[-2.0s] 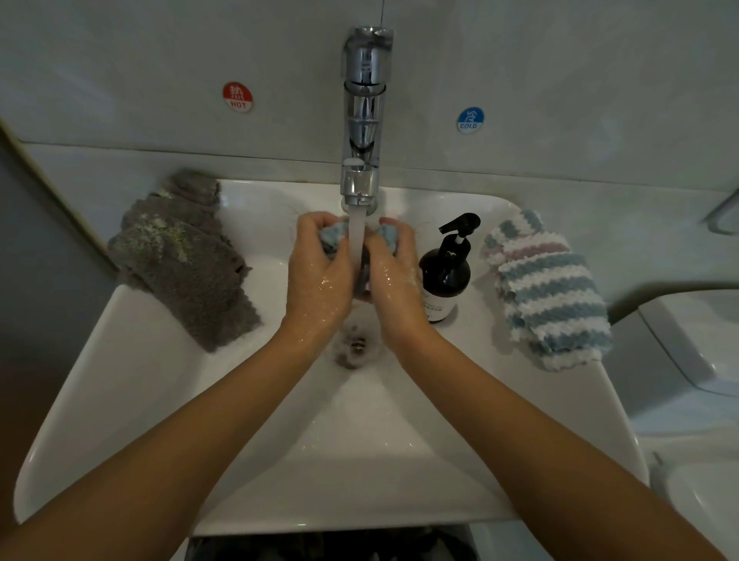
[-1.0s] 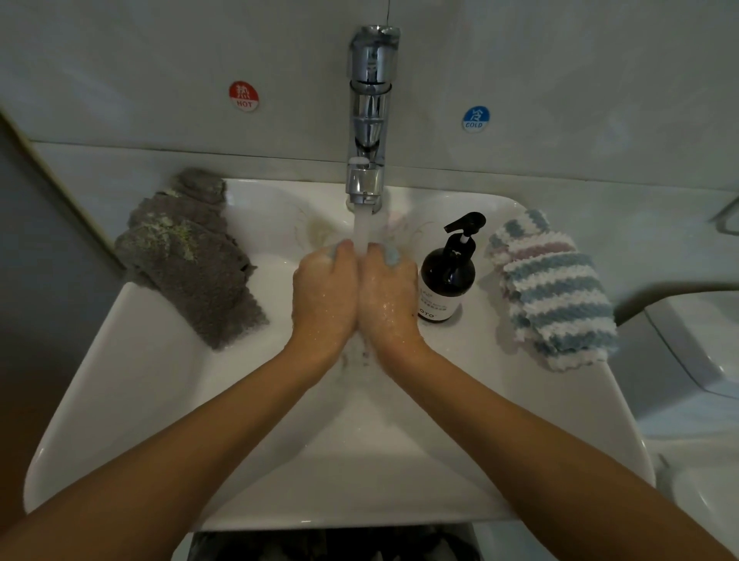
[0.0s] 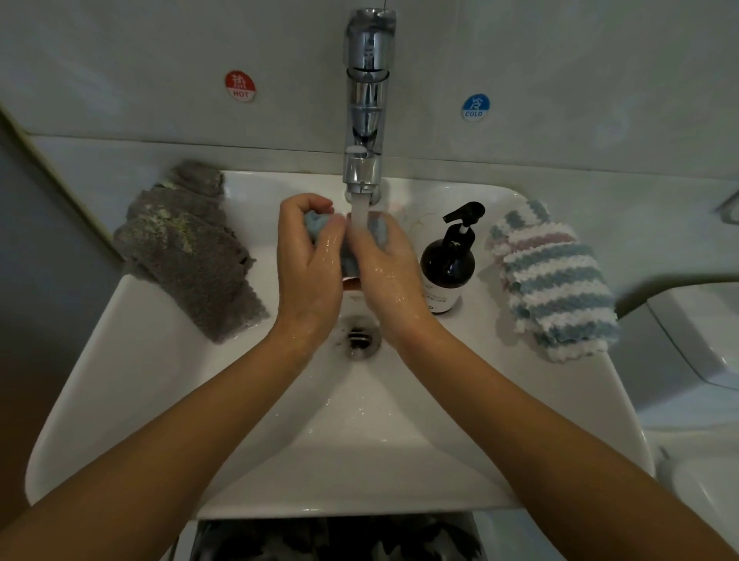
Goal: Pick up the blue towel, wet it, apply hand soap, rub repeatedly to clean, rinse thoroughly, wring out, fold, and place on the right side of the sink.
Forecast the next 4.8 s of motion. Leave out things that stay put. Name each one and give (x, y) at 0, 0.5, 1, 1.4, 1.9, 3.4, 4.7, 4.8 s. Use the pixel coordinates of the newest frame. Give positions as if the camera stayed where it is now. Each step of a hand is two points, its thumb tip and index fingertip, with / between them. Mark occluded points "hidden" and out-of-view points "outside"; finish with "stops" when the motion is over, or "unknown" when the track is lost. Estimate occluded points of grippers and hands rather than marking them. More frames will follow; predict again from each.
blue towel: (348, 237) (361, 234) (366, 246) (358, 237) (341, 237) (361, 250) (367, 243) (365, 236)
left hand: (336, 217)/(335, 202) (348, 236)/(338, 195) (349, 201)/(354, 212) (385, 212)/(362, 216) (362, 208)/(367, 258) (349, 209)/(359, 229) (363, 210)/(357, 211) (359, 207)/(344, 198)
right hand: (344, 216)/(344, 216) (374, 215)/(392, 185) (372, 199)/(368, 232) (383, 206)/(369, 221) (371, 204)/(346, 236) (359, 205)/(345, 229) (374, 240)/(377, 202) (371, 222)/(383, 196)

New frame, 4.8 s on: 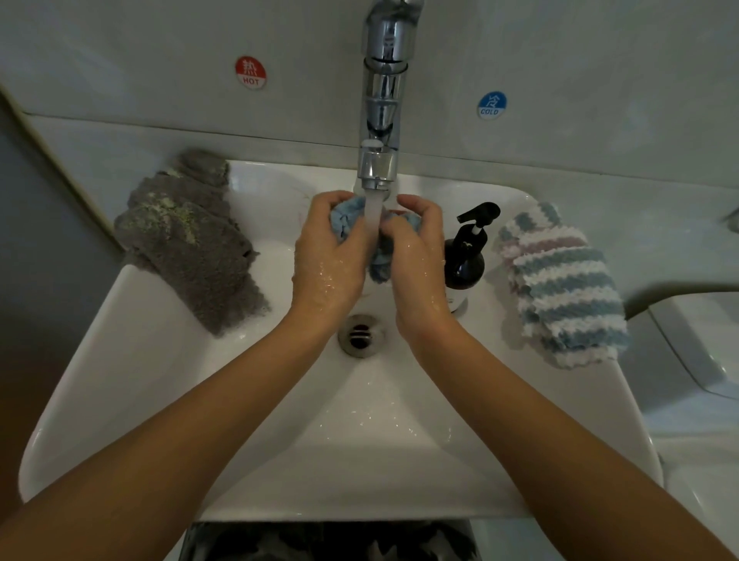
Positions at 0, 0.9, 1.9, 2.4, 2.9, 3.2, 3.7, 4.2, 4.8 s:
blue towel: (375, 234) (362, 253) (379, 239) (364, 249) (375, 244) (355, 247) (392, 225) (373, 239) (364, 239)
left hand: (371, 203)/(356, 193) (346, 208)/(355, 240) (374, 205)/(367, 212) (354, 202)/(356, 228) (368, 234)/(360, 196) (343, 243)/(348, 196) (396, 220)/(387, 217) (348, 183)/(374, 215) (347, 229)/(344, 207)
right hand: (382, 219)/(395, 192) (357, 217)/(348, 236) (391, 204)/(380, 235) (377, 219)/(377, 219) (387, 200)/(388, 218) (352, 214)/(354, 221) (395, 226)/(410, 187) (385, 202)/(384, 197) (375, 238)/(392, 213)

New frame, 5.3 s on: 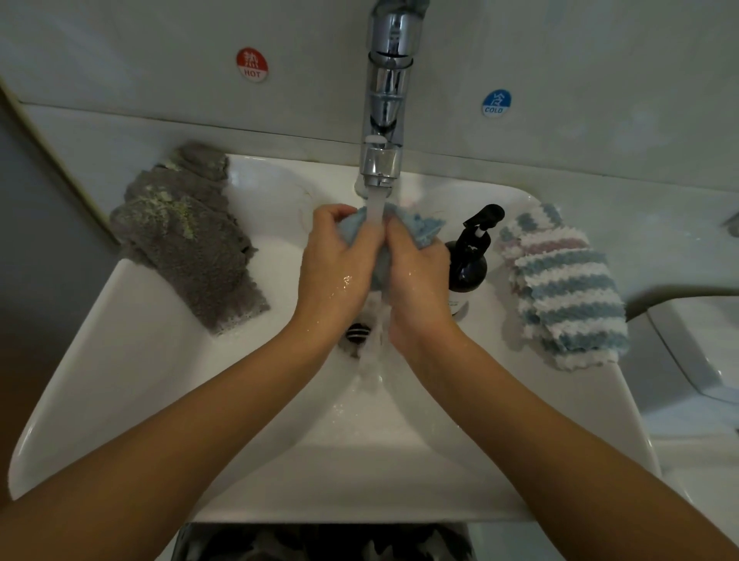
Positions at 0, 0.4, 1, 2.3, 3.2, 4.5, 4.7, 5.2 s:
blue towel: (385, 239) (379, 246) (378, 249) (363, 236) (357, 240) (390, 236) (375, 231) (370, 230)
left hand: (380, 208)/(364, 206) (359, 206)/(357, 214) (367, 217)/(382, 253) (341, 195)/(356, 225) (374, 223)/(378, 265) (372, 198)/(363, 224) (371, 202)/(363, 207) (369, 240)/(341, 176)
right hand: (379, 216)/(373, 218) (387, 203)/(386, 226) (375, 219)/(357, 233) (364, 215)/(371, 203) (374, 220)/(354, 245) (375, 223)/(383, 209) (379, 204)/(384, 203) (384, 225)/(403, 199)

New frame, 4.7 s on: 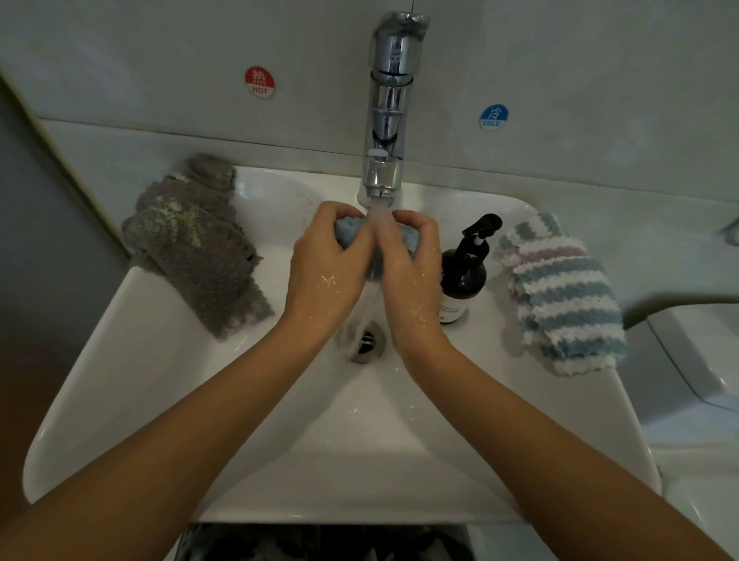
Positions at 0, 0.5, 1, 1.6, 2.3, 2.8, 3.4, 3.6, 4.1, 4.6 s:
blue towel: (376, 239) (372, 238) (363, 255) (375, 252) (378, 249) (372, 255) (375, 247) (383, 255) (353, 244) (384, 248)
left hand: (373, 212)/(365, 216) (371, 247)/(344, 186) (342, 220)/(343, 210) (358, 236)/(353, 204) (374, 219)/(378, 264) (362, 227)/(363, 264) (369, 227)/(357, 213) (365, 219)/(367, 242) (338, 237)/(321, 203) (359, 216)/(368, 221)
right hand: (380, 213)/(386, 212) (386, 234)/(404, 209) (368, 244)/(367, 228) (389, 219)/(381, 236) (371, 218)/(360, 258) (375, 228)/(356, 251) (384, 220)/(378, 234) (388, 213)/(393, 240) (360, 235)/(389, 206) (411, 225)/(411, 210)

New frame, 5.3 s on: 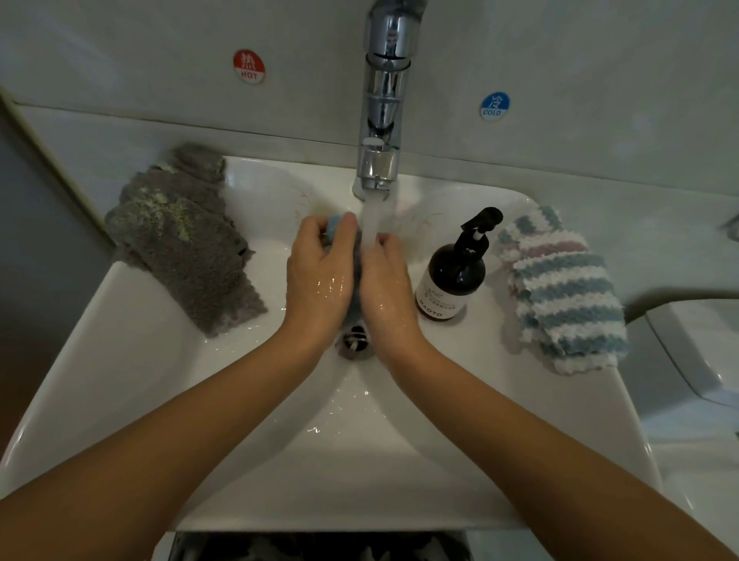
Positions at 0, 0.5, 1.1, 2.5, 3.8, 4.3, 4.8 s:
blue towel: (352, 246) (363, 246) (376, 245) (384, 248) (354, 242) (362, 243) (368, 237)
left hand: (347, 211)/(350, 225) (346, 215)/(369, 252) (354, 234)/(376, 225) (358, 212)/(373, 224) (354, 216)/(341, 207) (334, 209)/(344, 214) (348, 237)/(344, 194)
right hand: (361, 230)/(349, 238) (359, 236)/(348, 259) (410, 210)/(392, 233) (408, 204)/(391, 226) (369, 221)/(348, 235) (362, 236)/(366, 212) (381, 238)/(398, 211)

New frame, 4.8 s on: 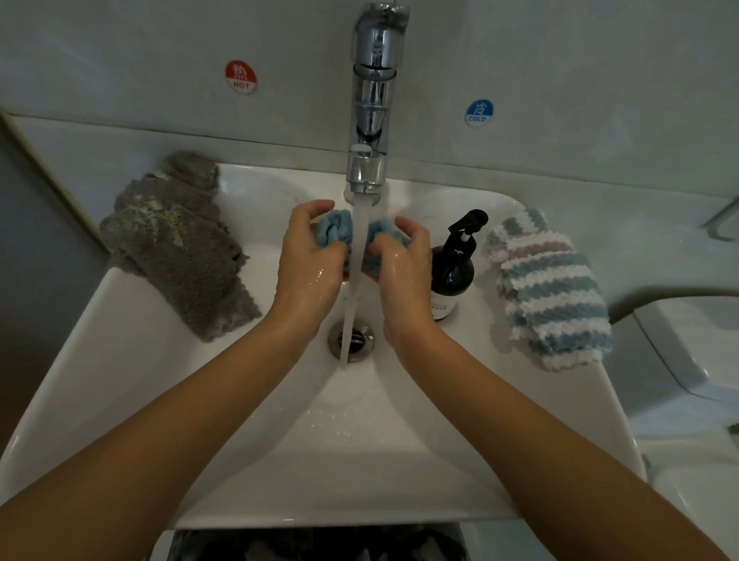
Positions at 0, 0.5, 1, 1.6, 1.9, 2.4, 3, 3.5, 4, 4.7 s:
blue towel: (359, 241) (365, 274) (355, 268) (366, 243) (354, 270) (347, 249) (344, 250) (342, 252) (374, 247) (370, 253)
left hand: (340, 241)/(335, 199) (353, 231)/(354, 271) (340, 225)/(346, 266) (344, 220)/(349, 228) (336, 214)/(334, 259) (348, 223)/(358, 235) (343, 229)/(357, 276) (320, 209)/(328, 232) (346, 212)/(372, 246) (357, 208)/(366, 222)
right hand: (372, 241)/(388, 215) (369, 213)/(370, 251) (365, 227)/(364, 238) (382, 226)/(380, 212) (366, 220)/(366, 251) (369, 216)/(355, 225) (355, 249)/(341, 257) (349, 215)/(336, 226) (374, 241)/(362, 211) (380, 211)/(365, 235)

